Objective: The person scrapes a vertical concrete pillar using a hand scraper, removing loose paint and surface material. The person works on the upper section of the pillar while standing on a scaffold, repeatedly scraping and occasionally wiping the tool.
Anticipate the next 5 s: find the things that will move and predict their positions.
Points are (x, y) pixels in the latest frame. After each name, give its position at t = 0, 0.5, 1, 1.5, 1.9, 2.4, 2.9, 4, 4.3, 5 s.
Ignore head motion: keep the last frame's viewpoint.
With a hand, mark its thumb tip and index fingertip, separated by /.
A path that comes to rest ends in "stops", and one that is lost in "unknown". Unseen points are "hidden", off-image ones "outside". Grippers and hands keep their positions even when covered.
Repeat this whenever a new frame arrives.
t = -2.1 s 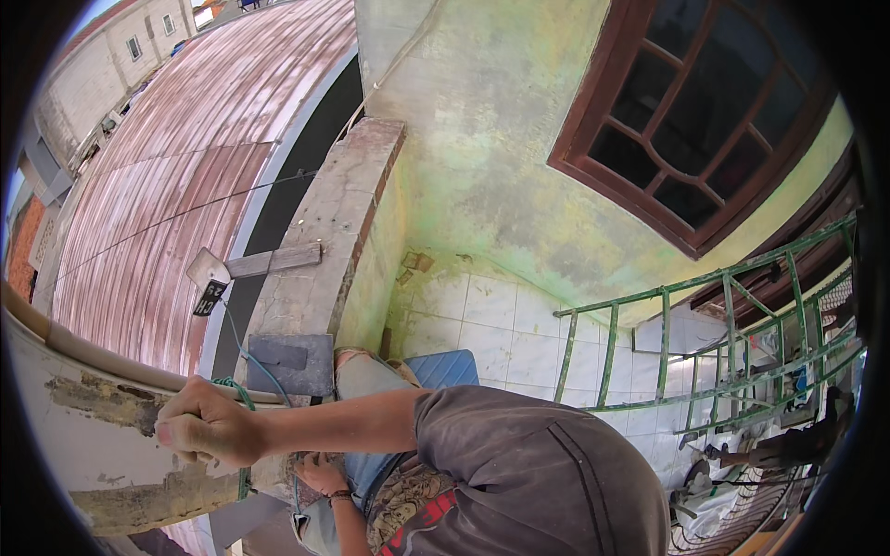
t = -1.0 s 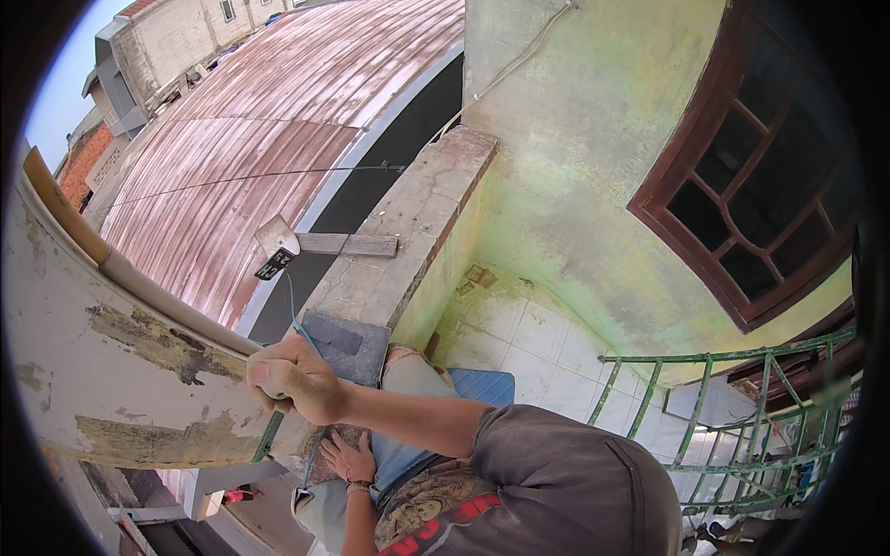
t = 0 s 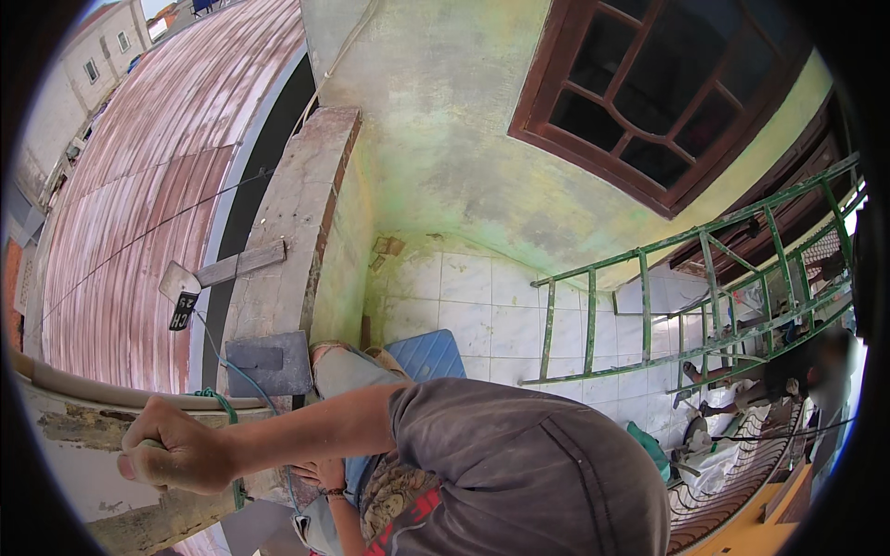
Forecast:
metal hand scraper with worn green handle: hidden hidden hidden (133, 399) (121, 471) (134, 489) (137, 502) (151, 504) stops
left hand: (338, 445)/(303, 444) (286, 455)/(275, 459) (313, 463)/(283, 470) (340, 449)/(290, 459) stops
right hand: (132, 459)/(176, 485) (156, 484)/(206, 509) (174, 450)/(211, 462) (67, 284)/(105, 398) (69, 454)/(118, 475) (112, 512)/(144, 505) (129, 528)/(155, 513) (142, 519)/(164, 504) (159, 547)/(171, 522) (125, 503)/(157, 498)

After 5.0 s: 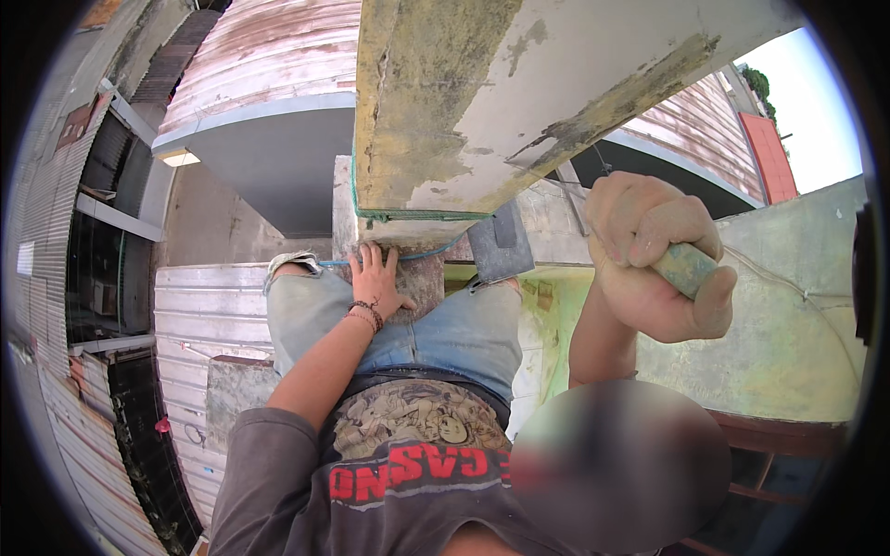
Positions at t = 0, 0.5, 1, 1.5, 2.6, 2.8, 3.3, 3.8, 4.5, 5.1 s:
metal hand scraper with worn green handle: (606, 208) (628, 217) (669, 200) (666, 206) (636, 206) (640, 208) (659, 208) (652, 205) (656, 207) (652, 214)
right hand: (744, 293)/(651, 257) (770, 355)/(687, 299) (810, 317)/(742, 282) (799, 318)/(735, 280) (778, 308)/(694, 271) (776, 312)/(694, 275) (791, 291)/(725, 261) (787, 271)/(726, 246) (789, 270)/(732, 248) (784, 307)/(713, 270)

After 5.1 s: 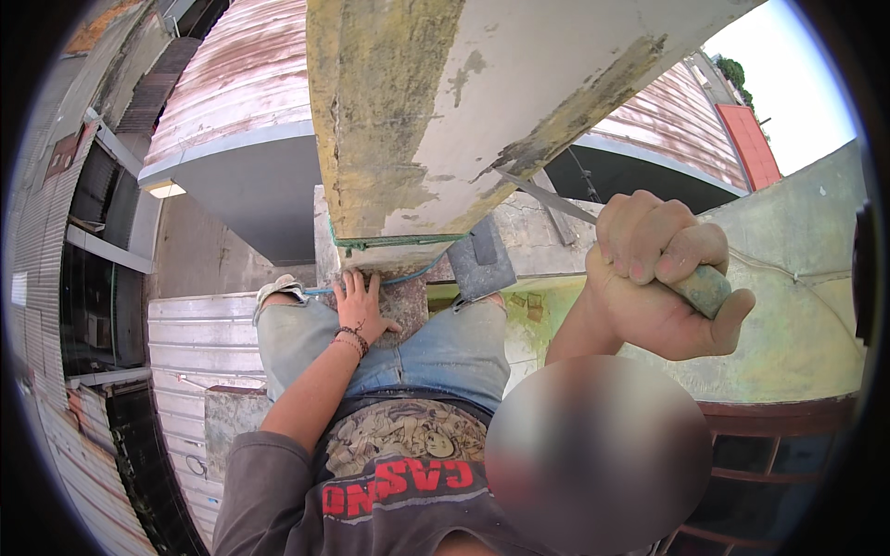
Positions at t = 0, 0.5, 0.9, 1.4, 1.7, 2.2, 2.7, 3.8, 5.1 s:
metal hand scraper with worn green handle: (605, 225) (586, 230) (588, 230) (610, 219) (632, 223) (605, 220) (592, 242) (591, 274) (616, 223)
left hand: (397, 328)/(373, 275) (396, 328)/(372, 275) (397, 328)/(373, 275) (398, 329)/(373, 275) (397, 328)/(372, 275) (399, 326)/(374, 272) (404, 323)/(379, 271) (402, 302)/(396, 270) (386, 290)/(388, 250)
right hand: (755, 299)/(671, 273) (712, 364)/(623, 306) (699, 404)/(628, 329) (754, 337)/(680, 297) (763, 343)/(690, 306) (753, 315)/(681, 287) (699, 257)/(652, 264) (720, 285)/(668, 298) (733, 301)/(681, 318)

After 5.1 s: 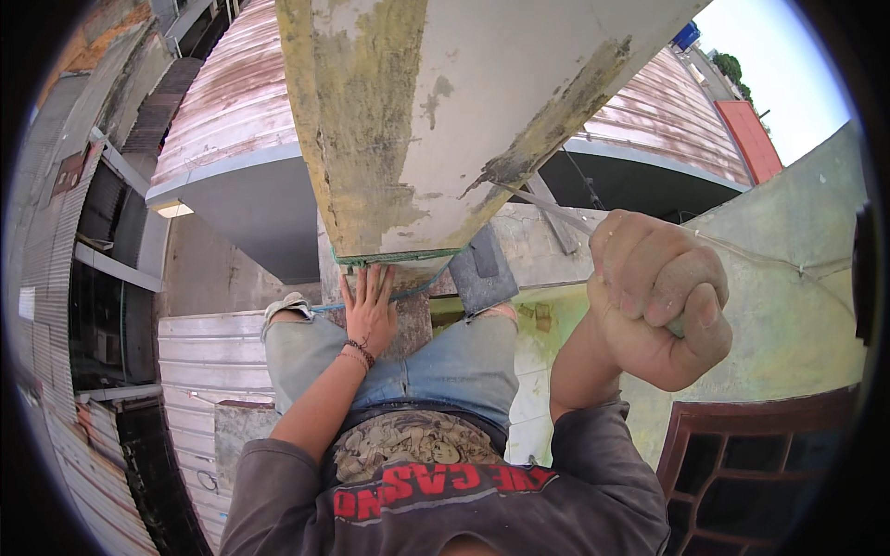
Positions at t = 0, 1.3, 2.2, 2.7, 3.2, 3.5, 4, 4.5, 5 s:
metal hand scraper with worn green handle: (591, 232) (601, 244) (620, 234) (620, 235) (604, 232) (602, 236) (598, 244) stops
right hand: (715, 302)/(663, 323) (700, 322)/(642, 335) (733, 269)/(693, 299) (730, 261)/(697, 288) (724, 263)/(692, 294) (720, 272)/(684, 302) (718, 309)/(669, 326) (707, 309)/(658, 323) (709, 329)/(657, 337)

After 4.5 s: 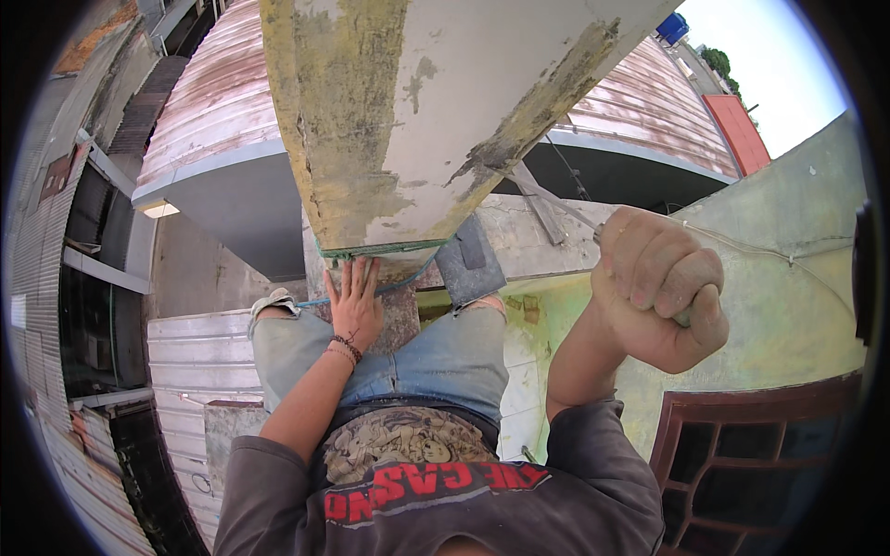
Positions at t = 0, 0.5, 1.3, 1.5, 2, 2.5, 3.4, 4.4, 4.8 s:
metal hand scraper with worn green handle: (597, 231) (590, 231) (610, 232) (594, 231) (535, 230) (527, 225) (603, 244) (568, 220) (603, 223)
right hand: (707, 294)/(657, 309) (711, 314)/(657, 323) (719, 316)/(663, 326) (704, 302)/(652, 316) (669, 306)/(617, 323) (680, 288)/(627, 308) (697, 307)/(645, 319) (687, 251)/(643, 279) (712, 258)/(672, 285)

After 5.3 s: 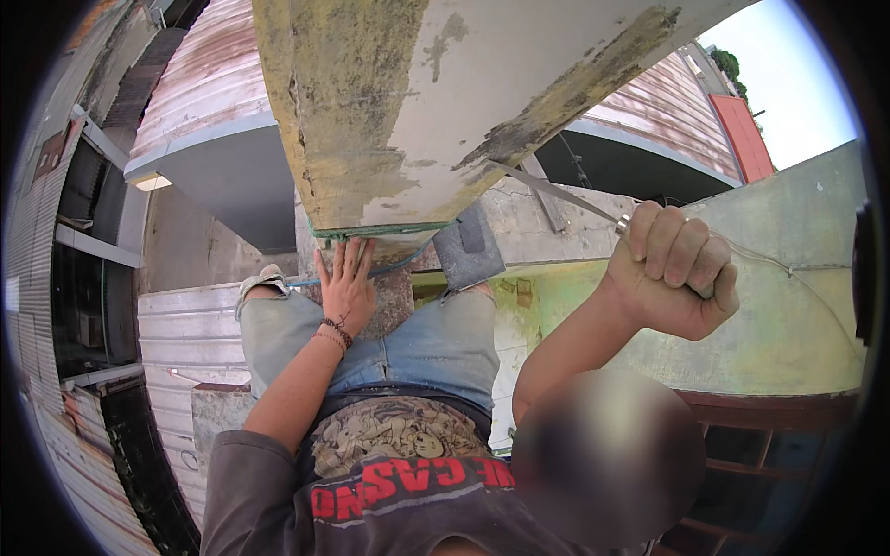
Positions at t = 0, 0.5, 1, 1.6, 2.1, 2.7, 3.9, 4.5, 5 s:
metal hand scraper with worn green handle: (619, 222) (625, 223) (629, 226) (591, 216) (615, 226) (603, 227) (605, 218) (605, 220) (609, 229)
left hand: (367, 281)/(370, 240) (367, 281)/(370, 239) (383, 283)/(389, 251) (365, 263)/(373, 227) (364, 267)/(371, 230) (363, 265)/(371, 229) (595, 248)/(552, 170) (602, 254)/(543, 170) (602, 271)/(546, 174)
right hand: (720, 260)/(686, 288) (731, 267)/(691, 290) (734, 275)/(691, 295) (725, 272)/(686, 294) (728, 288)/(689, 307) (732, 296)/(678, 317) (751, 262)/(690, 288) (722, 245)/(663, 269) (740, 276)/(684, 306)

